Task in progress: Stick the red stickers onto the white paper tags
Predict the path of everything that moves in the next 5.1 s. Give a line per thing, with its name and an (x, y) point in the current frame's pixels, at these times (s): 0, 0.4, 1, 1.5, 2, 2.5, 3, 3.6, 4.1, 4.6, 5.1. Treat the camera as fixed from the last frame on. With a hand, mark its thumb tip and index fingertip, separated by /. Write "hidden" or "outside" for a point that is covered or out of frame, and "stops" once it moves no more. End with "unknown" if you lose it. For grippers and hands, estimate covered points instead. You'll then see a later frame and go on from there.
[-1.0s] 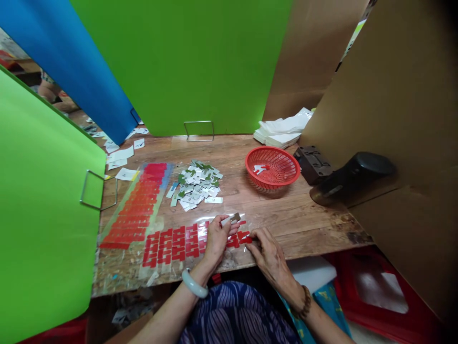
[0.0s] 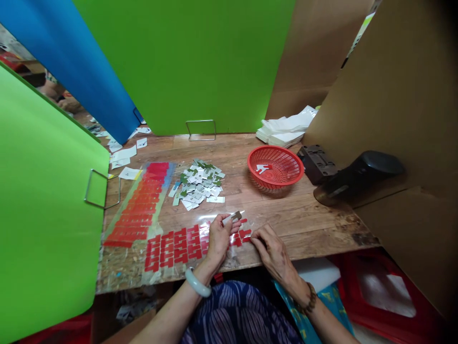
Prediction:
white paper tag: (232, 218) (233, 219) (223, 248) (230, 247) (236, 244) (241, 242) (241, 242) (236, 239) stops
red sticker: (246, 239) (248, 240) (232, 239) (234, 239) (235, 238) (235, 237) (235, 237) (235, 235) (233, 236) stops
left hand: (234, 218)/(231, 216) (235, 220)/(231, 216) (229, 240)/(229, 232) (232, 239)/(232, 231) (233, 238)/(233, 230) (232, 232)/(234, 231) (234, 230)/(234, 232) (237, 235)/(231, 230) (233, 235)/(228, 229) stops
right hand: (255, 238)/(253, 245) (258, 245)/(255, 248) (243, 239)/(242, 243) (246, 239)/(245, 245) (248, 238)/(246, 243) (246, 238)/(245, 241) (246, 238)/(246, 242) (243, 238)/(243, 243) (243, 234)/(241, 238) (243, 234)/(240, 237) (240, 233)/(237, 234)

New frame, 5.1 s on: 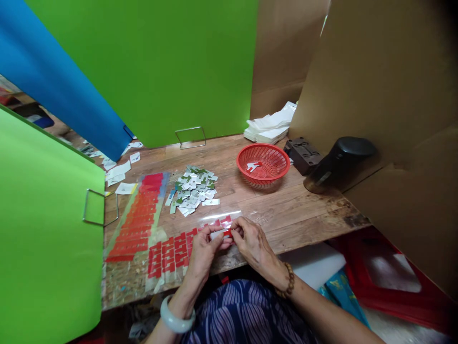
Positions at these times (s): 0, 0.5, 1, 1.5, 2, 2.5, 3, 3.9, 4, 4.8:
white paper tag: (220, 233) (218, 231) (222, 242) (238, 167) (238, 167) (238, 167) hidden hidden hidden hidden
white paper tag: (210, 202) (210, 202) (210, 202) (210, 202) (210, 202) (219, 194) (213, 225) (215, 219) (215, 219) (219, 215)
clear sheet of red stickers: (193, 247) (193, 247) (193, 247) (203, 242) (206, 238) stops
red sticker: (227, 232) (228, 231) (234, 240) hidden hidden hidden hidden hidden hidden hidden
left hand: (229, 233)/(223, 229) (226, 232)/(222, 229) (232, 236)/(230, 231) (232, 253)/(234, 232) (238, 252)/(239, 230) (233, 244)/(232, 227) (216, 225)/(215, 227) (217, 222)/(218, 218) (218, 222)/(219, 218) (222, 214)/(220, 213)
right hand: (235, 231)/(232, 232) (239, 224)/(236, 224) (236, 234)/(240, 239) (244, 194)/(244, 195) (217, 202)/(215, 201) (227, 198)/(224, 200) (219, 246)/(211, 241) (243, 216)/(239, 216) stops

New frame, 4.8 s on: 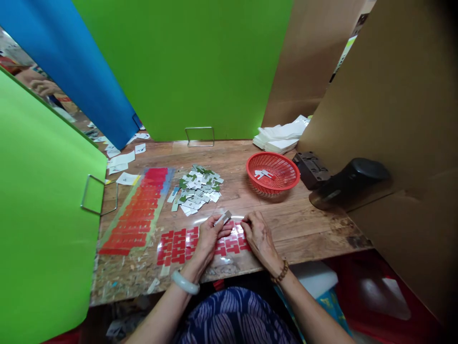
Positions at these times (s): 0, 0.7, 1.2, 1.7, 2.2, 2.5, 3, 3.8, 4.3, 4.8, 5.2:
white paper tag: (223, 219) (222, 219) (221, 241) (224, 243) (224, 243) (224, 243) (225, 243) (222, 241) (220, 238) stops
red sticker: hidden (244, 231) (230, 241) (229, 245) (230, 245) (231, 244) (231, 243) (230, 242) (229, 239) stops
left hand: (226, 218)/(224, 217) (226, 223)/(224, 218) (227, 250)/(227, 236) (231, 254)/(231, 239) (233, 252)/(232, 238) (233, 252)/(233, 238) (233, 251)/(233, 237) (233, 241)/(230, 236) (230, 241)/(226, 235) stops
right hand: (247, 223)/(245, 225) (245, 228)/(247, 231) (237, 240)/(239, 244) (238, 244)/(237, 248) (240, 244)/(238, 248) (241, 244)/(238, 248) (242, 243)/(240, 249) (236, 243)/(237, 249) (237, 238)/(236, 241) stops

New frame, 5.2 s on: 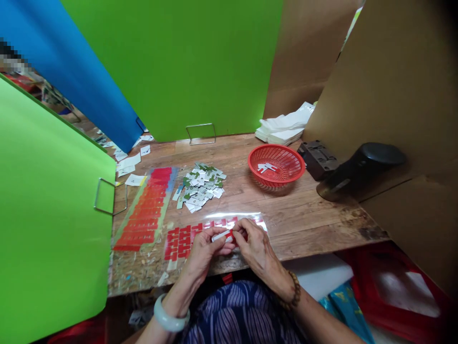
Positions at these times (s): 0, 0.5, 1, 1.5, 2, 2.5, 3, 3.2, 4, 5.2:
white paper tag: (222, 234) (220, 234) (219, 235) (263, 179) (268, 172) stops
white paper tag: hidden hidden hidden hidden hidden (224, 213) (224, 221) (228, 223) stops
left hand: (230, 236)/(228, 231) (227, 238)/(225, 232) (226, 238)/(224, 233) (222, 227)/(220, 222) (222, 227)/(220, 225) (224, 224)/(220, 219) (227, 221)/(225, 219) (231, 224)/(229, 220) (231, 228)/(228, 223) (230, 229)/(227, 223)
right hand: (238, 232)/(236, 237) (236, 225)/(234, 230) (228, 232)/(231, 237) (257, 197)/(260, 197) (217, 196)/(219, 194) (234, 207)/(235, 207) (257, 224)/(254, 224) (255, 230)/(250, 229) (255, 231)/(251, 234) (250, 237)/(252, 242)

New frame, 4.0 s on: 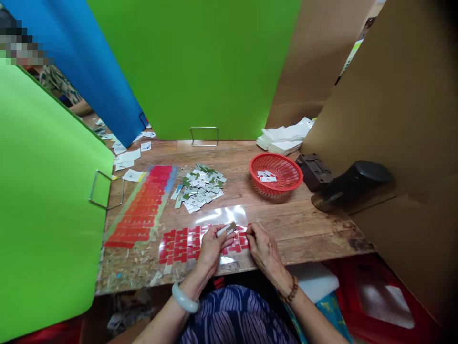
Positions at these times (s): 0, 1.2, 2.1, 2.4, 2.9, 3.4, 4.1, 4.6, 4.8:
red sticker: hidden (242, 240) (234, 240) (235, 237) (236, 237) (236, 236) (235, 236) (234, 234) (232, 232)
left hand: (229, 231)/(226, 226) (228, 231)/(225, 225) (233, 246)/(233, 233) (234, 243)/(233, 230) (234, 243)/(234, 230) (235, 242)/(235, 229) (234, 242)/(233, 230) (235, 235)/(231, 229) (234, 233)/(230, 227)
right hand: (252, 235)/(248, 238) (247, 241)/(249, 245) (244, 241)/(242, 246) (247, 240)/(243, 247) (248, 239)/(243, 248) (247, 239)/(244, 248) (246, 239)/(242, 247) (242, 238)/(239, 244) (241, 237)/(237, 241)

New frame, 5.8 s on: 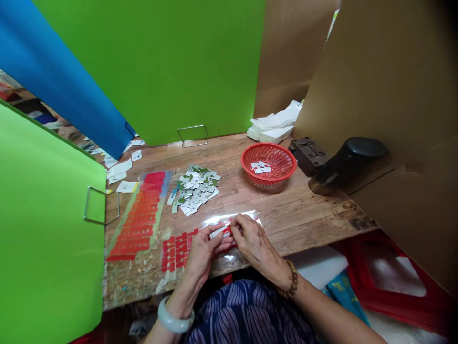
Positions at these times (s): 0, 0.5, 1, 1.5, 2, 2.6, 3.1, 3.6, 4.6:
white paper tag: (218, 231) (214, 231) (212, 231) (211, 233) (213, 235) (217, 236) (223, 227) (272, 170) (272, 170)
left hand: (228, 233)/(224, 225) (222, 234)/(220, 227) (221, 233)/(217, 226) (218, 232)/(215, 227) (219, 237)/(217, 230) (223, 237)/(220, 231) (218, 230)/(215, 222) (222, 250)/(225, 235) (221, 249)/(224, 233)
right hand: (235, 228)/(232, 232) (234, 227)/(227, 231) (230, 228)/(225, 231) (226, 231)/(223, 231) (227, 231)/(223, 230) (228, 226)/(228, 238) (233, 216)/(236, 220) (207, 181)/(205, 180) (207, 183)/(204, 177)

